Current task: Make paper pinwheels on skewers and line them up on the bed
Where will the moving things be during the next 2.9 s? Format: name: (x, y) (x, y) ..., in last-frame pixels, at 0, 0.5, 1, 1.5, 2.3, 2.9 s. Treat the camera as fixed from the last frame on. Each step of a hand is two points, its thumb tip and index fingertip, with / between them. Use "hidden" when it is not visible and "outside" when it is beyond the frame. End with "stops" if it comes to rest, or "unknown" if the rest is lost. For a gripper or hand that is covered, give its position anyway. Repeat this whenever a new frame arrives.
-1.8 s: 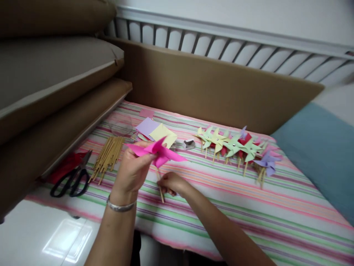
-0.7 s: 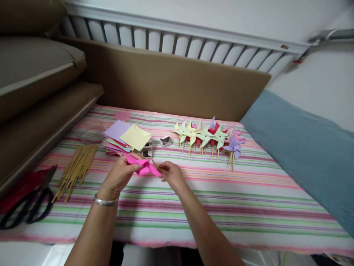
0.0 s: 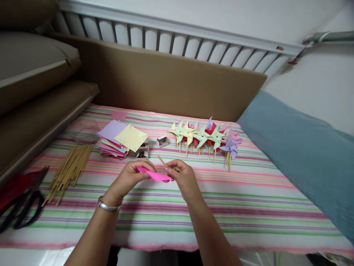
bright pink paper pinwheel: (156, 176) (157, 171) (156, 170) (156, 169) (156, 168) (152, 166)
wooden skewer: (164, 164) (158, 164) (155, 163) (154, 162) (153, 162) hidden
left hand: (154, 174)/(155, 174) (154, 168)/(155, 167) (153, 167)/(154, 165) (153, 167)/(154, 166) (153, 167)/(153, 166) (153, 166)/(151, 166)
right hand: (165, 167)/(166, 167) (167, 175)/(162, 169) (163, 172)/(161, 170) stops

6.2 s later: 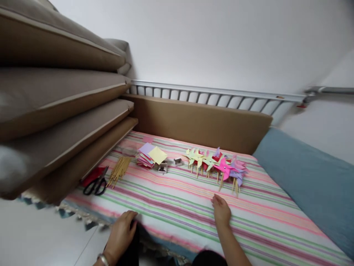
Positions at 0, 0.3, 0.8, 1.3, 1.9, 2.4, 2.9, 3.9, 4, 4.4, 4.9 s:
pale yellow paper square: (158, 155) (158, 155) (157, 154) (169, 162) (171, 171) (171, 166) (171, 166) (176, 169) (176, 169) (176, 174) (172, 171)
left hand: (134, 220)/(138, 214) (133, 221)/(138, 215) (132, 219)/(138, 215) (141, 196)/(149, 195) (170, 167)/(174, 167) (168, 165)/(172, 163) (168, 165)/(173, 162) (170, 164)/(176, 165) (170, 165)/(175, 165) (171, 169)/(174, 167) (171, 169)/(171, 169)

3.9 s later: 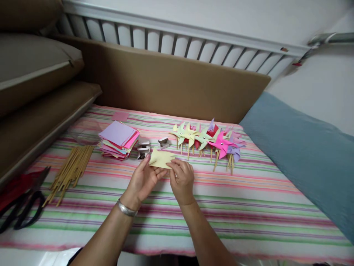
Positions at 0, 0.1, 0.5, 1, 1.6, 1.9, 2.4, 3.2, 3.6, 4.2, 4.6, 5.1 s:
pale yellow paper square: (161, 159) (161, 158) (161, 166) (155, 163) (154, 160) (159, 162) (162, 163) (163, 171) (168, 167) (155, 162) (149, 161) (160, 166)
left hand: (151, 154)/(161, 155) (151, 156)/(159, 153) (153, 160)/(158, 156) (153, 161)/(154, 159) (153, 160)/(153, 156) (159, 163)/(158, 160) (163, 164)/(162, 160) (164, 173)/(160, 163) (166, 169)/(165, 168) (154, 163)/(153, 161) (149, 161)/(148, 158) (162, 169)/(160, 168)
right hand: (173, 167)/(167, 164) (174, 168)/(166, 165) (174, 168)/(170, 169) (163, 174)/(158, 173) (159, 174)/(156, 175) (163, 167)/(163, 169) (166, 165)/(166, 167) (164, 171)/(170, 153) (169, 166)/(172, 155) (167, 166)/(170, 156) (160, 175)/(156, 176) (163, 170)/(161, 172)

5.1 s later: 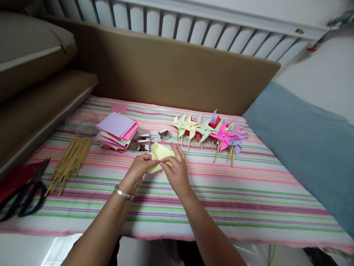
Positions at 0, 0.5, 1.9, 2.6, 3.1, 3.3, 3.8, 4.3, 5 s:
pale yellow paper square: (160, 157) (160, 158) (164, 157) (162, 157) (165, 160) (165, 160) (147, 152) (160, 157) (161, 159)
right hand: (163, 162)/(161, 163) (162, 162)/(162, 161) (166, 160)/(166, 162) (166, 160)/(167, 158) (166, 159)/(175, 146) (167, 158)/(174, 146) (164, 168)/(157, 165) (164, 163)/(162, 164) (166, 162)/(164, 163)

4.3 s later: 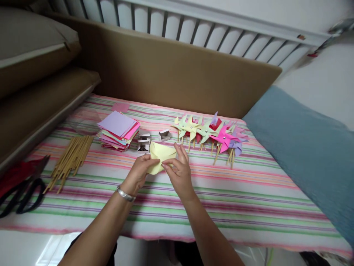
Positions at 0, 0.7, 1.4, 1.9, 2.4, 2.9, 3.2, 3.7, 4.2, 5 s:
pale yellow paper square: (160, 157) (162, 160) (166, 168) (167, 173) (168, 161) (159, 159) (151, 156) (151, 157) (158, 160) (159, 163)
left hand: (162, 160)/(161, 158) (165, 162)/(164, 162) (164, 170)/(161, 171) (167, 173)/(166, 172) (170, 162)/(171, 160) (160, 158)/(159, 157) (152, 154)/(150, 154) (154, 156)/(152, 156) (162, 161)/(160, 160) (164, 164)/(163, 163)
right hand: (164, 164)/(163, 165) (166, 162)/(165, 164) (167, 168)/(171, 147) (168, 173)/(167, 152) (170, 159)/(180, 147) (170, 160)/(176, 147) (165, 173)/(156, 165) (163, 170)/(158, 169) (163, 166)/(162, 167) (165, 165)/(165, 166)

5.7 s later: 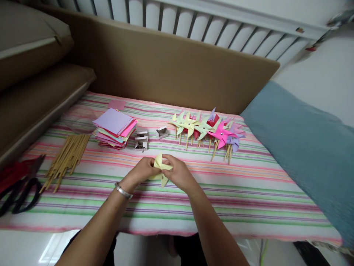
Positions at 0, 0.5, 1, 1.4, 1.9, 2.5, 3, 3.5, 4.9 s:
pale yellow paper square: (161, 168) (165, 165) (164, 157) (155, 154) (147, 151) (149, 153) (148, 152) (149, 152) (158, 157)
left hand: (163, 171)/(164, 170) (164, 163)/(161, 155) (165, 158)/(166, 156) (157, 154)/(157, 152) (148, 150)/(147, 148) (151, 152)/(150, 150) (150, 151)/(148, 149) (151, 152)/(150, 150) (162, 160)/(162, 158)
right hand: (166, 169)/(160, 154) (166, 165)/(166, 150) (166, 157)/(171, 148) (162, 157)/(167, 148) (161, 166)/(153, 159) (159, 166)/(155, 164) (161, 166)/(156, 161) (160, 166)/(156, 164) (165, 160)/(163, 161)

